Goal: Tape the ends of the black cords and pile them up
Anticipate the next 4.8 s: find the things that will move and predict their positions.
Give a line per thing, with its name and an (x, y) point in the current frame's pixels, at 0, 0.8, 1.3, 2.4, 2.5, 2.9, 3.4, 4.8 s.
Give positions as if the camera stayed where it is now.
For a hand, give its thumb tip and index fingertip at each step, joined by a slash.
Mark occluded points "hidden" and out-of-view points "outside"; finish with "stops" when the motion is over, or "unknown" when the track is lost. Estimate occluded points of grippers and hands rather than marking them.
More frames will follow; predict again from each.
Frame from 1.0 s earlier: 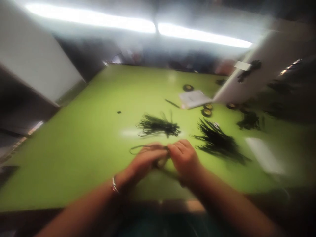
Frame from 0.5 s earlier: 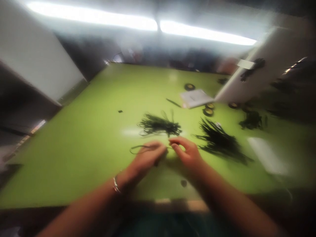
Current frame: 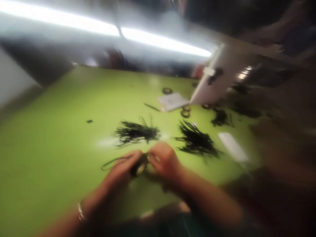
black looped cord: (128, 158) (130, 159) (135, 158) (139, 158) (138, 158) (142, 155) (143, 158) (144, 156)
left hand: (144, 152)/(144, 160) (146, 155)/(144, 159) (143, 161)/(145, 161) (144, 159)/(146, 160) (144, 160)/(145, 160) (143, 153)/(140, 159) (145, 161)/(145, 162) (142, 155)/(138, 164)
right hand: (151, 155)/(152, 161) (148, 159)/(146, 161) (153, 156)/(150, 161) (154, 154)/(151, 157) (155, 153)/(151, 153) (150, 156)/(148, 155) (153, 155)/(152, 161) (149, 157)/(146, 156)

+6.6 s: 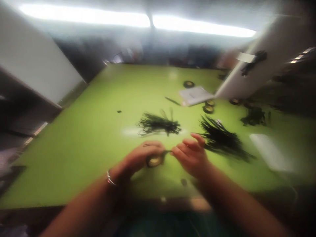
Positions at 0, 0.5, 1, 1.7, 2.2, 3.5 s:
black tape roll with yellow core: (155, 160) (154, 160) (154, 161) (157, 148) (152, 156) (160, 160)
left hand: (164, 150)/(163, 157) (165, 154)/(167, 157) (164, 153)/(163, 157) (167, 152)/(167, 147) (163, 153)/(166, 150) (168, 151)/(167, 152)
right hand: (173, 151)/(172, 153) (171, 149)/(171, 156) (172, 153)/(171, 152) (171, 150)/(169, 154) (177, 148)/(172, 146) (173, 149)/(172, 153)

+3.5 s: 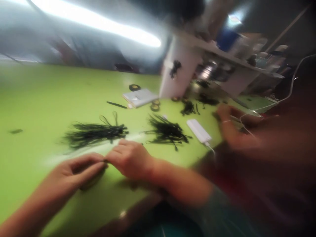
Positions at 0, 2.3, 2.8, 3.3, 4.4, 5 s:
right hand: (112, 157)/(114, 163) (118, 159)/(120, 163) (108, 161)/(118, 163) (111, 165)/(111, 166) (111, 163)/(112, 167) (118, 154)/(121, 160)

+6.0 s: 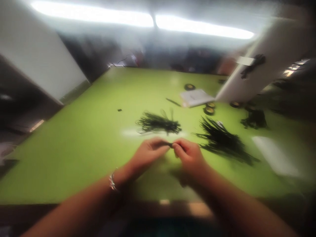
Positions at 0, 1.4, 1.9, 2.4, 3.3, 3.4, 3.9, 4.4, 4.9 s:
black tape roll with yellow core: (157, 145) hidden hidden hidden (162, 157) (162, 156) (156, 152) (153, 143) (159, 144)
right hand: (173, 145)/(175, 154) (196, 223)/(213, 230) unknown

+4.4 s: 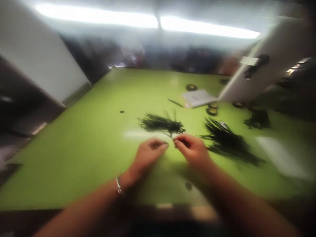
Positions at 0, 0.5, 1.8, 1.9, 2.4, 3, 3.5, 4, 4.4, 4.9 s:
black tape roll with yellow core: (157, 145) (164, 146) (161, 153) (161, 153) (161, 156) (163, 157) (161, 155) (167, 159) (164, 159) (162, 153)
black looped cord: (167, 135) (170, 134) (154, 137) (154, 137) (155, 139) (159, 140) (153, 139) (153, 145) (150, 146) (151, 147)
left hand: (168, 145)/(165, 147) (171, 149)/(170, 139) (167, 143)/(167, 145) (168, 143)/(167, 145) (167, 142)/(166, 148) (166, 140)/(166, 153) (166, 140)/(165, 149) (171, 143)/(168, 154) (168, 145)/(166, 154) (173, 147)/(170, 152)
right hand: (174, 143)/(172, 144) (173, 140)/(174, 146) (174, 145)/(170, 145) (174, 145)/(170, 145) (173, 146)/(170, 148) (173, 146)/(170, 147) (175, 144)/(170, 140) (174, 146)/(172, 150) (172, 148)/(170, 150) (174, 149)/(172, 153)

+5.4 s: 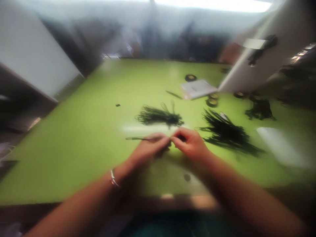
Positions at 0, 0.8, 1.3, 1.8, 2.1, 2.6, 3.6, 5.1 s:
black looped cord: (151, 139) (147, 139) (153, 143) (153, 140) (155, 144) (157, 140) (161, 139) (169, 144)
left hand: (170, 137)/(169, 145) (165, 139)/(163, 143) (172, 146)/(171, 146) (166, 137)/(165, 147) (167, 141)/(163, 148) (169, 143)/(168, 147) (168, 140)/(170, 150) (167, 147)/(168, 149)
right hand: (172, 139)/(173, 143) (170, 142)/(165, 138) (174, 140)/(174, 146) (173, 142)/(170, 143) (170, 143)/(171, 146) (176, 139)/(176, 144) (176, 140)/(176, 146) (172, 142)/(171, 150)

